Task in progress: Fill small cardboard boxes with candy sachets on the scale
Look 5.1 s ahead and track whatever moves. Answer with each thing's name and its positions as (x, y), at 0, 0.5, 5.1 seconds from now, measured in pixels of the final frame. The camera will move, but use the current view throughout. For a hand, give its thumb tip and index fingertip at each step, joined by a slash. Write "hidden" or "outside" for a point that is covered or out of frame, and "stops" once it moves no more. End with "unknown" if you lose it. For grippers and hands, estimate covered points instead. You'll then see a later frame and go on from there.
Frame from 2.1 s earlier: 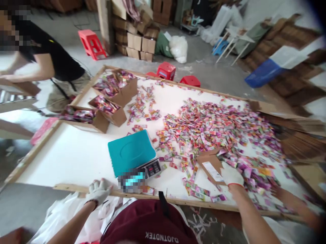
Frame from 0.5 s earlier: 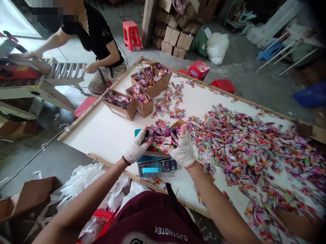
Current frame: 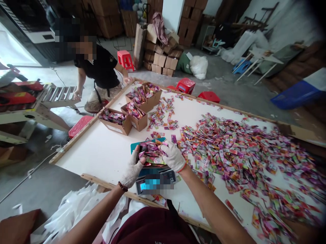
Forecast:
handful of candy sachets: (162, 144) (226, 140) hidden
right hand: (163, 153)/(158, 147) (219, 143)/(224, 148) (190, 171)/(188, 167)

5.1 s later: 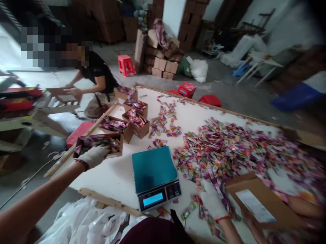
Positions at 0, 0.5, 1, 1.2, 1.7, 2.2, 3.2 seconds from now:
small cardboard box of sachets: (260, 203) (245, 196) (233, 191) (214, 171) (157, 172) (160, 173) (160, 171)

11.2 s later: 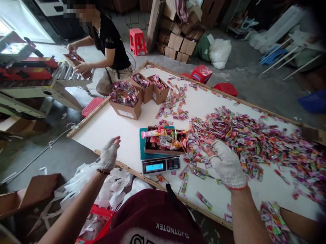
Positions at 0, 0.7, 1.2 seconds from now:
yellow and pink candy sachets: (153, 134) (158, 130) (201, 139)
left hand: (118, 140)/(119, 137) (147, 132)/(147, 133) (191, 140)/(190, 141)
right hand: (207, 148)/(204, 142) (182, 145)/(181, 146) (201, 139)/(201, 136)

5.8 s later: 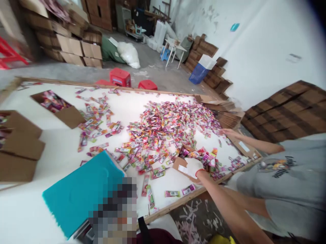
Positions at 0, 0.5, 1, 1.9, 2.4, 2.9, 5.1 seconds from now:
small cardboard box of sachets: hidden (89, 186) (81, 193) (81, 193) (81, 193) hidden (76, 200)

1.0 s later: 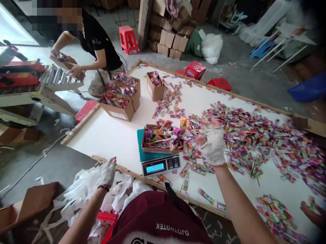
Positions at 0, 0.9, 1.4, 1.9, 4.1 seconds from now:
left hand: (115, 158)/(117, 157) (127, 154)/(127, 150) (168, 146)/(172, 146) unknown

